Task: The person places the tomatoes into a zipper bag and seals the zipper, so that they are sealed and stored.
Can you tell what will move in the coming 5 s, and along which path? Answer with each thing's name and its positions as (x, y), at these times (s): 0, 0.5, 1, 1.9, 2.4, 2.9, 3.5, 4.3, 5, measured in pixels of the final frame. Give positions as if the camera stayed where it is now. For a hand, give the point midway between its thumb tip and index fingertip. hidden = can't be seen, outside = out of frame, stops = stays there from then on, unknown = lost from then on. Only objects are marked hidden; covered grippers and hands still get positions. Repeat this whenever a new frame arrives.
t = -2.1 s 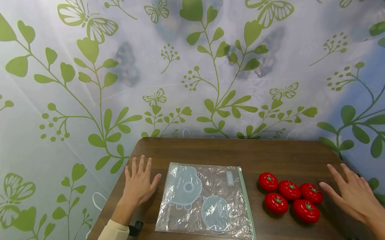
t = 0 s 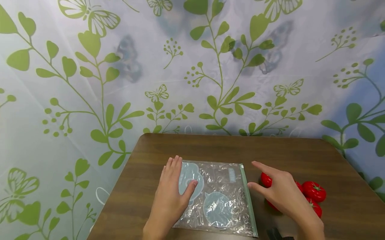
clear zipper bag with blue prints: (208, 197) (208, 197) (207, 196) (205, 196) (201, 195) (198, 193) (195, 192) (193, 190) (192, 189)
left hand: (191, 171) (196, 175) (199, 185) (197, 198) (192, 194) (187, 191) (186, 193) (184, 190) (197, 183)
right hand: (253, 175) (244, 175) (243, 177) (245, 178) (245, 179) (245, 185) (234, 183) (232, 180) (232, 179)

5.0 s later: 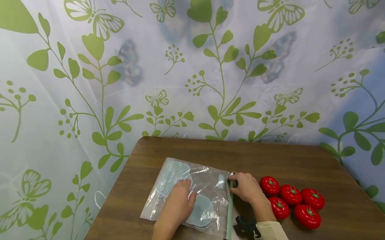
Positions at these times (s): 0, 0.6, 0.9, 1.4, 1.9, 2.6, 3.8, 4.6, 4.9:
left hand: (197, 189) (225, 203) (235, 215) (238, 224) (228, 217) (228, 216) (225, 212) (225, 207) (225, 206)
right hand: (231, 186) (232, 186) (232, 186) (231, 186) (231, 186) (231, 186) (232, 184) (229, 180) (232, 177)

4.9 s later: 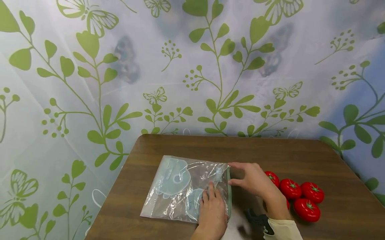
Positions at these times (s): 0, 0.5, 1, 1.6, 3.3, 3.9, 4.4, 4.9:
right hand: (231, 174) (260, 179) (290, 181) (316, 186) (329, 190) (320, 193) (324, 192) unknown

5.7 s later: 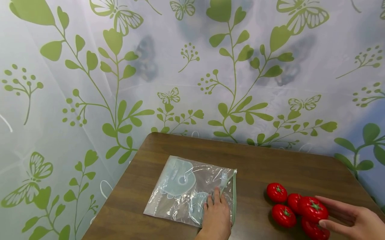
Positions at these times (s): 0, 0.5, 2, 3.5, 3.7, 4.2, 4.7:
red tomato: (313, 209) (291, 206) (243, 208) (228, 206) (228, 206) (218, 203) (209, 200)
left hand: (230, 211) (230, 210) (230, 210) (227, 206) (227, 205) (226, 201) (225, 200)
right hand: (321, 208) (299, 205) (250, 209) (230, 207) (228, 206) (226, 204) (225, 203)

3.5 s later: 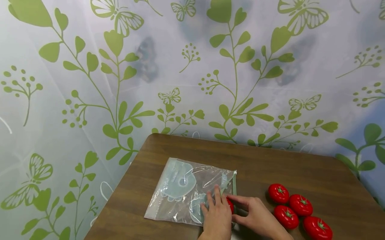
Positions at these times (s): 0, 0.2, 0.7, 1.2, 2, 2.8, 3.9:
red tomato: (229, 206) (229, 206) (219, 203) (209, 200) (206, 199) stops
left hand: (228, 206) (227, 206) (226, 202) (226, 200) stops
right hand: (230, 207) (229, 206) (227, 205) (226, 203) (222, 203) (247, 208) (308, 217)

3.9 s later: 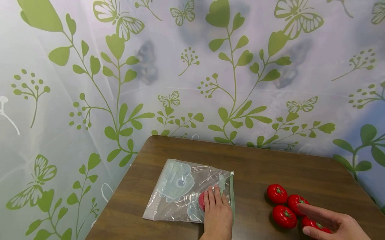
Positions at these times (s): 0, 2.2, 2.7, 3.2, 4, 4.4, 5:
red tomato: (315, 227) hidden hidden hidden (275, 210) (264, 207) (250, 206)

